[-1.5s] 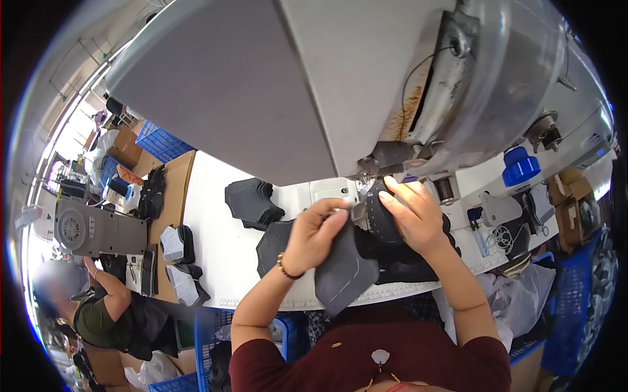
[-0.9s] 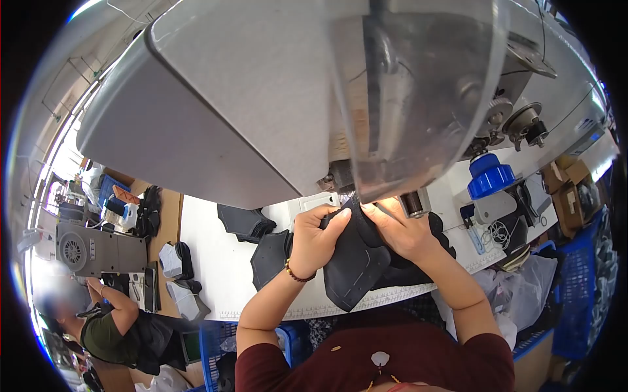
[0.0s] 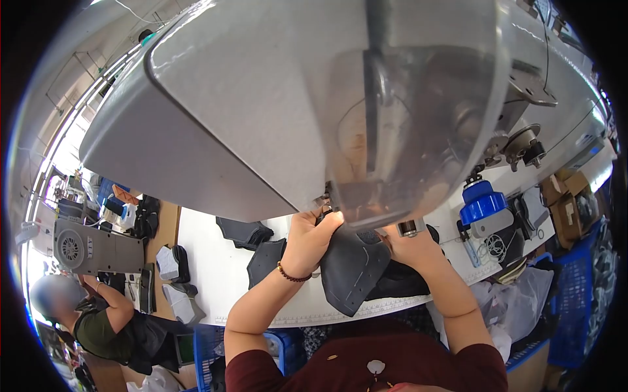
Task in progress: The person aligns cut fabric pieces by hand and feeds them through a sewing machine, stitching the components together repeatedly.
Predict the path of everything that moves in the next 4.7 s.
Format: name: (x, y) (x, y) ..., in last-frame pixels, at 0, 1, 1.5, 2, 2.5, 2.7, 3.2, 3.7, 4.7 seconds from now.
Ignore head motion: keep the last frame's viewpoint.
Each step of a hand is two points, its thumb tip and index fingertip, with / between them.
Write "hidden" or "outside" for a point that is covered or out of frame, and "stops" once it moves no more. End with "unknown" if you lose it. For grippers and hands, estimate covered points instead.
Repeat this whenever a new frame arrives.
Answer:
gray fabric panel with white markings: (353, 269) (344, 261) (349, 258) (345, 258) (342, 257) (335, 254) (321, 236) hidden hidden
black curved fabric strip: (372, 236) (392, 251) (386, 248) hidden hidden hidden hidden hidden hidden
left hand: (339, 216)/(343, 215) (349, 232)/(332, 207) (357, 240)/(342, 206) (353, 237)/(337, 205) (351, 221)/(343, 199) (344, 218)/(341, 199) (331, 210)/(324, 185) (353, 238)/(352, 223) (339, 235)/(341, 230)
right hand: (375, 233)/(359, 213) (369, 256)/(372, 231) (372, 252)/(366, 245) (376, 240)/(374, 252) (373, 226)/(370, 219) (371, 231)/(368, 217) (366, 228)/(365, 225) (375, 191)/(374, 183) (383, 212)/(380, 203)

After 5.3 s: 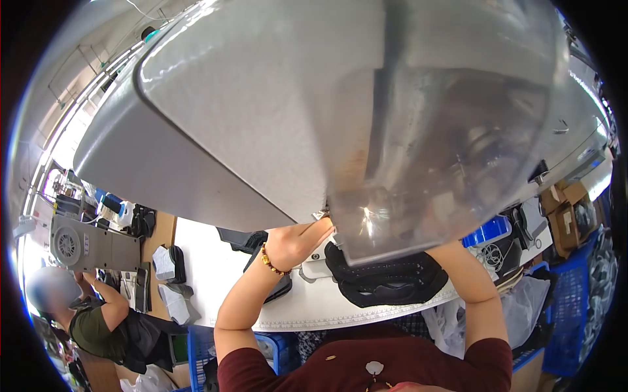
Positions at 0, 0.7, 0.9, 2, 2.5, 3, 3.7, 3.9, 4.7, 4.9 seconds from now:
plain gray fabric panel: (237, 237) (237, 237) (237, 237) (270, 261) (348, 267) (347, 268) (351, 263) (352, 263) (356, 256) (336, 241)
black curved fabric strip: (387, 269) (387, 269) (387, 269) (362, 252) (378, 240) (375, 242) hidden hidden hidden hidden
left hand: (328, 224)/(326, 224) (301, 188)/(299, 173) (267, 204)/(268, 192) (271, 226)/(271, 219) (340, 232)/(341, 234) (342, 235)/(341, 236) (339, 221)/(341, 218) (338, 223)/(340, 220) (371, 264)/(342, 229) (342, 247)/(341, 231)
right hand: (375, 234)/(372, 215) (404, 181)/(404, 171) (400, 188)/(402, 180) (367, 246)/(374, 245) (370, 238)/(369, 227) (372, 233)/(373, 225) (375, 219)/(378, 205) (376, 214)/(377, 198) (374, 216)/(375, 203) (375, 221)/(377, 209)

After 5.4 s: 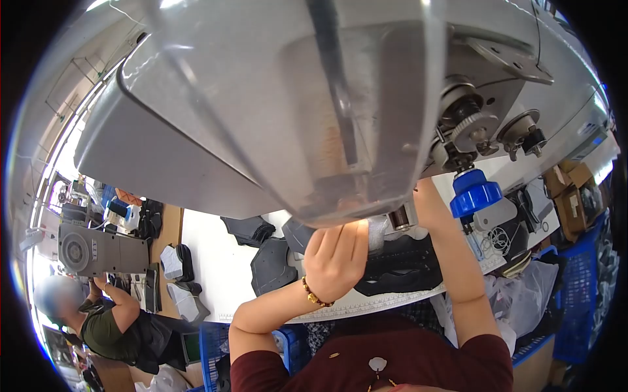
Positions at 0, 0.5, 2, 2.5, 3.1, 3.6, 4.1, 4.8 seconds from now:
plain gray fabric panel: (304, 233) (296, 221) (308, 223) (311, 215) hidden hidden hidden hidden
black curved fabric strip: (394, 257) (394, 257) (394, 257) (394, 257) (394, 257) (394, 257) (389, 251) (351, 239)
left hand: (353, 241)/(360, 226) (343, 238)/(347, 223) (350, 241)/(359, 234) (334, 236)/(341, 229) (324, 224)/(330, 214) (324, 207)/(322, 199) (393, 265)/(389, 266) (286, 256)/(270, 237)
right hand: (378, 197)/(386, 196) (375, 209)/(375, 194) (392, 225)/(386, 214) (383, 227)/(380, 212) (378, 225)/(377, 211) (377, 214)/(377, 200) (384, 214)/(383, 205) (370, 230)/(358, 219)

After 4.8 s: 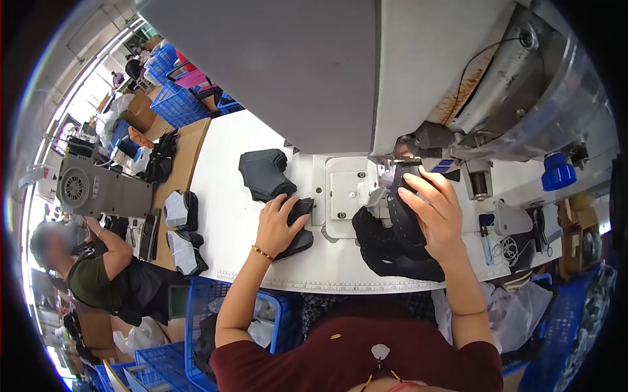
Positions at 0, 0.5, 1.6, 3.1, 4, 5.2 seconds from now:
gray fabric panel with white markings: (291, 226) (289, 227) (380, 243) (390, 230) (386, 226) (386, 222)
black curved fabric strip: (407, 206) (408, 206) (413, 203) (427, 197) (436, 217) hidden
left hand: (305, 219)/(292, 196) (308, 203)/(303, 187) (377, 194)/(375, 199) (380, 176)/(382, 176) (397, 207)/(383, 172) (397, 201)/(384, 166)
right hand: (411, 205)/(406, 190) (410, 208)/(411, 200) (408, 206)/(410, 194) (404, 203)/(408, 178) (409, 222)/(401, 212) (419, 211)/(415, 221)

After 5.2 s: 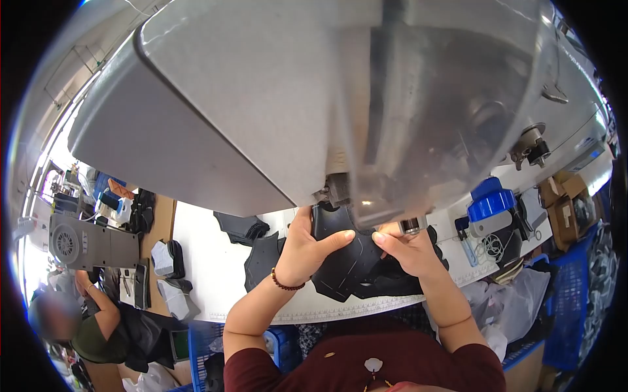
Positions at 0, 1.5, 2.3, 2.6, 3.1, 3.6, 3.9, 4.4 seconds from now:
black curved fabric strip: hidden (388, 261) (388, 261) (388, 261) (388, 261) (388, 261) (388, 261) (371, 265)
left hand: (353, 233)/(339, 199) (350, 232)/(355, 220) (349, 232)/(349, 224) (341, 229)/(340, 223) (326, 219)/(327, 213) (329, 216)/(329, 211) (290, 167)/(290, 155) (249, 218)/(232, 192)
right hand: (378, 237)/(377, 247) (379, 188)/(381, 176) (375, 202)/(370, 188) (377, 212)/(375, 192) (374, 228)/(370, 212) (394, 201)/(395, 187) (390, 150)/(391, 136) (350, 270)/(355, 248)

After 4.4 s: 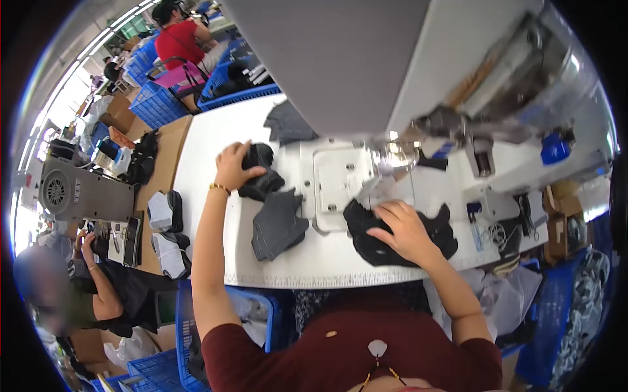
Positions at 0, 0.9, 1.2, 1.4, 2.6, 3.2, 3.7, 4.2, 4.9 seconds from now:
plain gray fabric panel: (257, 167) (296, 186) (404, 191) (415, 188) (446, 176) (452, 177) (454, 169) (428, 155) (415, 139)
black curved fabric strip: (397, 228) (397, 204) (420, 182) (426, 182) hidden hidden hidden (430, 189) (422, 184)
left hand: (263, 172)/(249, 142) (289, 159)/(293, 160) (377, 179)/(369, 177) (381, 179)/(378, 178) (378, 164)/(382, 165) (386, 166)/(386, 163) (413, 210)/(393, 171) (396, 199)/(406, 179) (389, 186)/(397, 176)
right hand: (372, 233)/(379, 211) (404, 198)/(407, 198) (399, 188)/(402, 184) (398, 187)/(400, 176) (419, 165)/(420, 147) (413, 166)/(416, 146) (413, 167)/(412, 150) (414, 170)/(414, 151) (414, 174)/(417, 155)

